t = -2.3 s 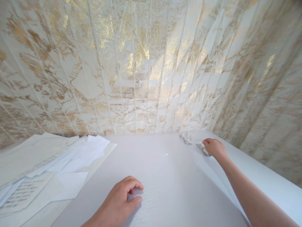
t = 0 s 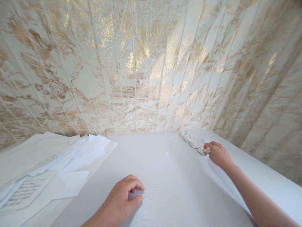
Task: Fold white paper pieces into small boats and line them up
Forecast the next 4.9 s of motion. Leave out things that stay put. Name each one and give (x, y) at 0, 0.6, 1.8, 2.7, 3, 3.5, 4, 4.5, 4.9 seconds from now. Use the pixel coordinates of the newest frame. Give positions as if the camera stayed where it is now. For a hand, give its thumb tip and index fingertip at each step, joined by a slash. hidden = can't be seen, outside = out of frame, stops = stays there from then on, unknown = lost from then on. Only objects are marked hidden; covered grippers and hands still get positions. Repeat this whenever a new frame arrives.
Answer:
left hand: (138, 199)/(144, 196) (138, 200)/(143, 196) (71, 163)/(73, 156) (51, 164)/(50, 160) unknown
right hand: (208, 150)/(205, 148) (208, 153)/(205, 154) (146, 177)/(142, 184) (146, 177)/(142, 184) (145, 178)/(142, 185) (146, 177)/(142, 184) (145, 177)/(142, 184) (148, 177)/(145, 170) (148, 176)/(143, 168)

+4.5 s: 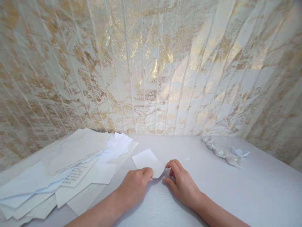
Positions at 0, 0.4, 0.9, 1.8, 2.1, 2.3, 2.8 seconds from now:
small white paper sheet: (148, 162) (149, 163) (149, 164) (153, 165) (153, 165) (155, 162) (173, 154)
left hand: (148, 179)/(150, 182) (152, 191)/(152, 180) (148, 174)/(148, 182) (157, 184)/(154, 176) (158, 186)/(155, 174) (156, 180)/(157, 170) (156, 178)/(159, 170)
right hand: (168, 178)/(165, 171) (169, 178)/(164, 169) (168, 178)/(164, 170) (165, 169)/(166, 175) (164, 171)/(165, 176) (166, 171)/(167, 175) (185, 155)/(185, 160)

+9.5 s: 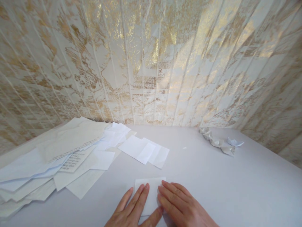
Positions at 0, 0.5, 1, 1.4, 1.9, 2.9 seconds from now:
right hand: outside/(160, 199) (166, 216)/(157, 198) (164, 219)/(156, 198) (162, 214)/(155, 199) (164, 212)/(157, 199) (166, 223)/(162, 199)

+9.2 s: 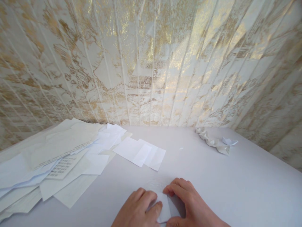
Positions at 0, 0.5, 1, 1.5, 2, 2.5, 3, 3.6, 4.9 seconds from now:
small white paper sheet: (159, 207) (160, 208) (158, 205) (163, 207) (163, 209) (162, 214) (162, 216) (157, 210) (158, 206)
right hand: outside/(165, 197) (169, 226)/(167, 198) (169, 204)/(173, 202) (167, 194)/(172, 204) (166, 193)/(172, 204) (162, 197)/(169, 207) (162, 202)/(172, 213) (163, 206)/(174, 218) (169, 206)/(172, 213)

